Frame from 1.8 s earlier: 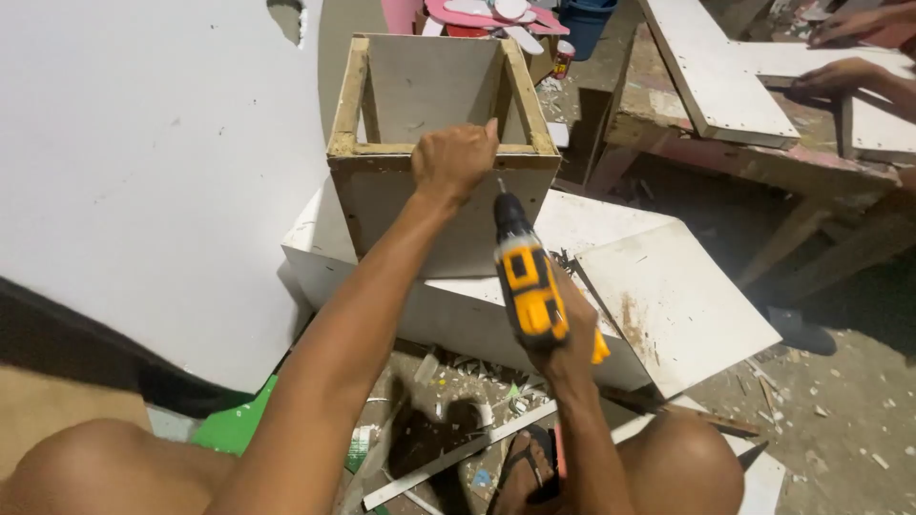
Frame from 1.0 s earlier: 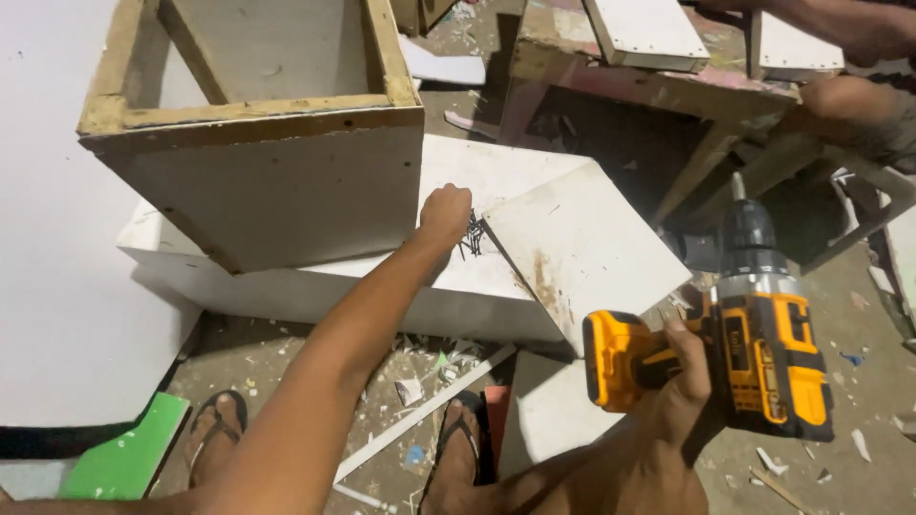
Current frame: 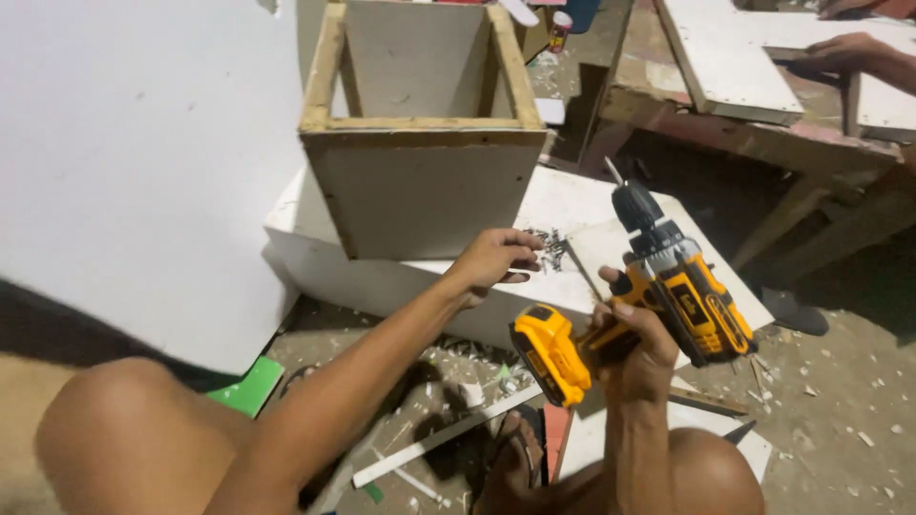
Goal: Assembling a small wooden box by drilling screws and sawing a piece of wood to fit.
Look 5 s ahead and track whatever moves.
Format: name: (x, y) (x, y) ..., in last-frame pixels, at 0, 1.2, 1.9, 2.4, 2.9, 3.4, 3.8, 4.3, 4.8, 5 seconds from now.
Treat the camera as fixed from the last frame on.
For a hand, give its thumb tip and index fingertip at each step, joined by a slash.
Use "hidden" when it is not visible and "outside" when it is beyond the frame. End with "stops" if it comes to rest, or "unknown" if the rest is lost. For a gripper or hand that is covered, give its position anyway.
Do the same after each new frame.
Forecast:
yellow and black cordless drill: (666, 300) (463, 333) (467, 323) (429, 318) (414, 298) (409, 290) (404, 288) (414, 291) stops
small black screw: hidden (378, 207) (379, 196) (386, 183) (396, 169) (387, 152) (386, 153) (395, 149) stops
left hand: (528, 256)/(539, 247) (367, 193)/(382, 194) (366, 183)/(378, 179) (377, 171)/(389, 174) (387, 158)/(406, 166) (343, 122)/(340, 120) (370, 152)/(404, 127) (394, 136)/(390, 155) (398, 149)/(392, 151) (393, 145)/(388, 151)
right hand: (620, 313)/(631, 261) (443, 329)/(456, 287) (466, 341)/(482, 311) (415, 312)/(440, 273) (401, 297)/(426, 255) (391, 291)/(417, 248) (392, 295)/(414, 250) (405, 293)/(419, 257) (403, 287)/(427, 243) (400, 284)/(425, 243)

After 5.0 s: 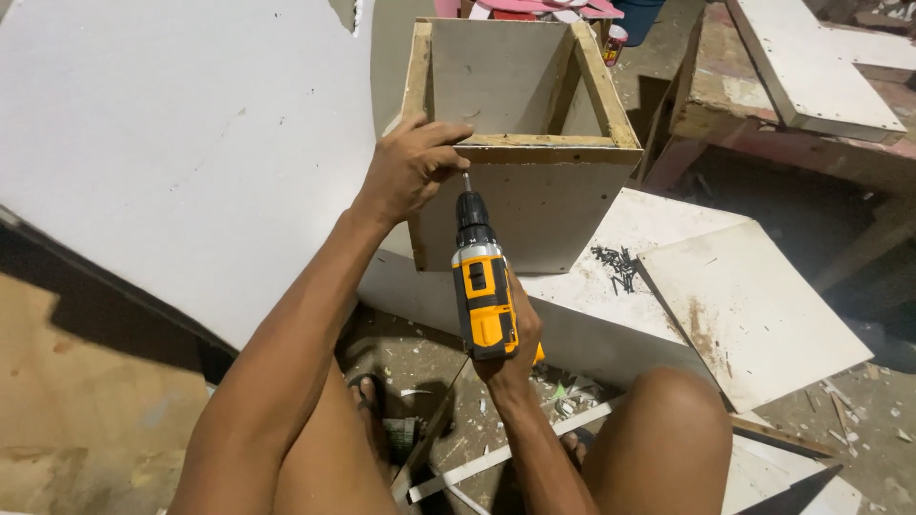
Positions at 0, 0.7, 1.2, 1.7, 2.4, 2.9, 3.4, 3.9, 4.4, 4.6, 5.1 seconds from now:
yellow and black cordless drill: (485, 296) (486, 286) (486, 283) (482, 282) (484, 279) (495, 273) (481, 267) (481, 252) (491, 243) (482, 250) (758, 261)
white box with wooden frame: (515, 149) (507, 144) (501, 146) (502, 150) (503, 148) (503, 145) (500, 148) stops
small black screw: (465, 167) (465, 159) (464, 160) (463, 162) (468, 161) (456, 161) (448, 159) (445, 157) hidden hidden hidden
left hand: (465, 163)/(459, 169) (468, 156)/(463, 163) (461, 148)/(464, 160) (461, 151)/(467, 158) (459, 149)/(472, 157) (453, 160)/(460, 135) (452, 154)/(459, 133) (450, 146)/(459, 132) (449, 144)/(460, 130) (448, 142)/(458, 128) (475, 162)/(452, 149)
right hand: (469, 295)/(494, 256) (469, 289)/(493, 249) (467, 295)/(488, 251) (464, 307)/(488, 252) (473, 305)/(488, 248) (474, 309)/(494, 243) (465, 292)/(485, 235) (473, 267)/(485, 217) (488, 260)/(489, 210) (500, 272)/(490, 203) (741, 278)/(759, 231)

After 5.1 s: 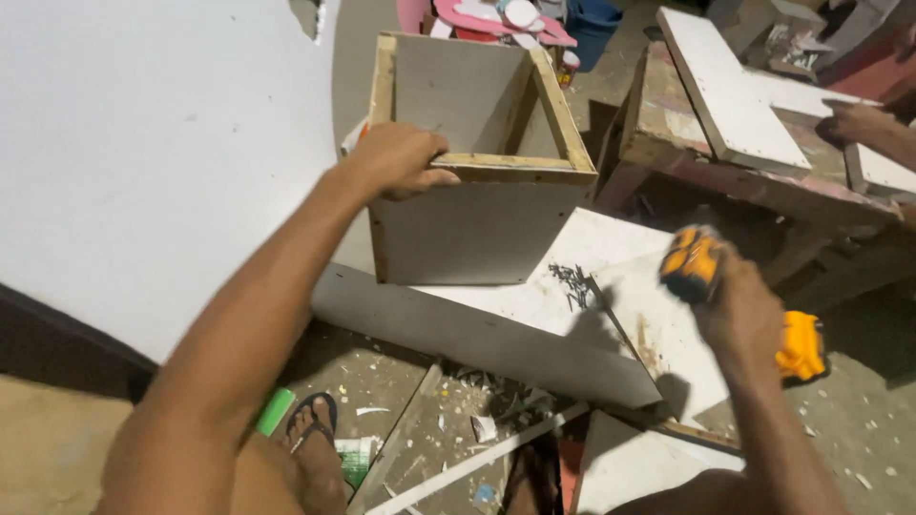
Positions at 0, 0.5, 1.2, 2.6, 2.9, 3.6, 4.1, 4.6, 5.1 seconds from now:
yellow and black cordless drill: (716, 283) (723, 304) (719, 319) (727, 291) (721, 300) (689, 258) (651, 260) (622, 232) (589, 221)
white box with wooden frame: (475, 163) (481, 163) (456, 152) (407, 179) (418, 154) (457, 179) (440, 181) (428, 178) (434, 167)
left hand: (453, 180)/(430, 166) (579, 154)/(522, 158) (466, 113)/(426, 158) (349, 282)/(339, 266) (374, 241)/(333, 256) (398, 132)/(325, 109) (369, 167)/(343, 122) (344, 145)/(305, 108) (356, 174)/(308, 128)
right hand: (701, 299)/(717, 255) (697, 321)/(734, 297) (694, 331)/(721, 315) (707, 303)/(729, 300) (706, 308)/(728, 303) (669, 287)/(684, 248) (639, 273)/(647, 245) (602, 248)/(614, 216) (591, 246)/(570, 205)

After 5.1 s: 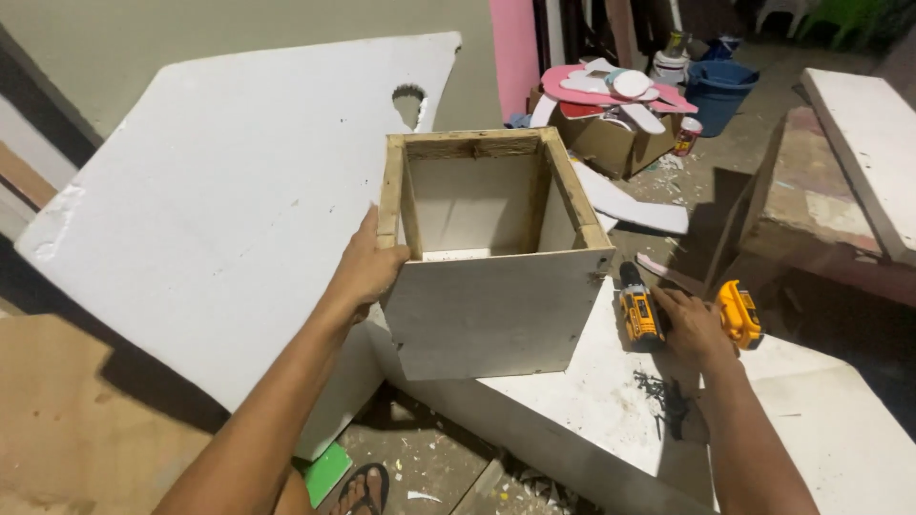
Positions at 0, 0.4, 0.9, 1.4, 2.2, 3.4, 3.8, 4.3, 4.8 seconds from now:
yellow and black cordless drill: (670, 315) (664, 311) (685, 359) stops
white box with wooden frame: (490, 253) (488, 248) (503, 247) (495, 262) (501, 254) (446, 178) (434, 174) (422, 226) (425, 221)
square white panel: (816, 443) (816, 443) (816, 443) outside outside outside outside outside outside
left hand: (408, 259)/(374, 211) (410, 257)/(376, 205) (411, 257)/(389, 204) (403, 259)/(409, 210) (464, 248)/(440, 196) (309, 186)/(326, 196) (298, 222)/(317, 230) (283, 244)/(301, 254) (288, 243)/(306, 253)
right hand: (678, 337)/(653, 287) (678, 333)/(663, 287) outside outside outside outside outside outside outside

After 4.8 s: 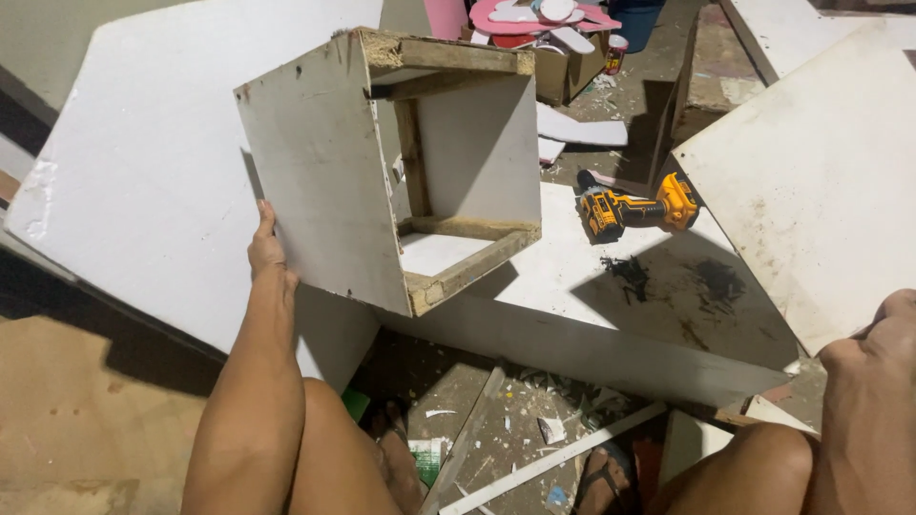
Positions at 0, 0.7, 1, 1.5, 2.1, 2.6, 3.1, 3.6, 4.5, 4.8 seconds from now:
white box with wooden frame: (389, 169) (382, 136) (421, 129) (490, 161) (535, 233) (522, 230) (512, 249) (482, 218) (456, 211) (451, 212)
square white panel: (823, 186) (832, 182) (858, 203) (894, 218) (540, 136) (510, 150) (515, 166) (484, 152) (456, 136) (453, 135)
left hand: (261, 201)/(280, 214) (254, 198)/(278, 208) (286, 114)/(295, 174) (463, 149)/(422, 189) (355, 168)/(376, 155) (402, 203)/(399, 186) (395, 212)/(399, 195) (364, 119)/(369, 114) (370, 129)/(358, 119) (366, 129)/(355, 118)
right hand: (895, 298)/(869, 283) (908, 290)/(896, 282) (909, 308)/(894, 299) outside/(913, 325) (623, 147)/(645, 144) (600, 161)/(622, 131) (600, 199)/(631, 167) (495, 222)/(562, 189) (555, 165)/(569, 161) (553, 170)/(564, 179)

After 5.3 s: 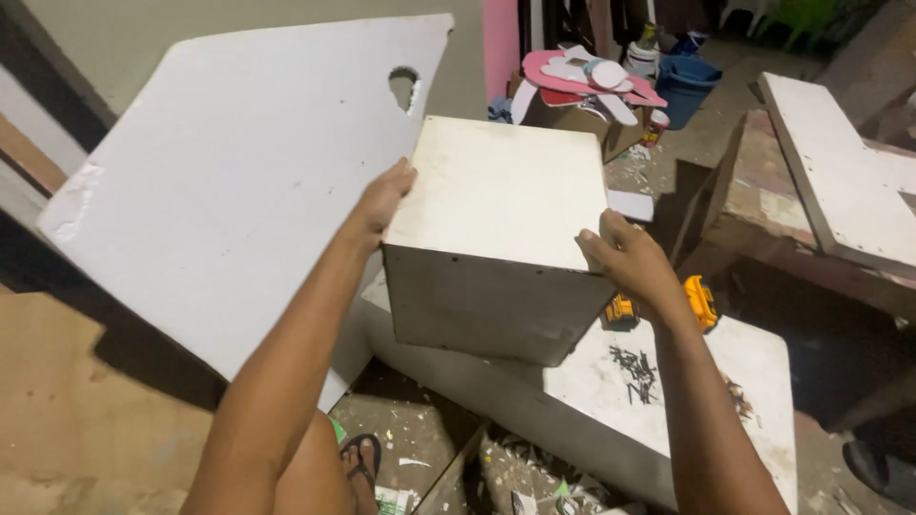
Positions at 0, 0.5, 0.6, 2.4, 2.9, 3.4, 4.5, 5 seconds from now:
white box with wooden frame: (494, 260) (503, 260) (504, 260) (501, 216) (506, 211) (501, 243) (495, 246) (516, 235)
square white panel: (501, 193) (508, 192) (510, 191) (480, 288) (497, 280) (489, 288) stops
left hand: (413, 175)/(409, 166) (428, 186)/(419, 168) (427, 183)/(418, 169) (489, 330)/(485, 326) (507, 327)/(506, 330) (408, 219)/(406, 226) (441, 256)/(421, 234) (436, 330)/(407, 295)

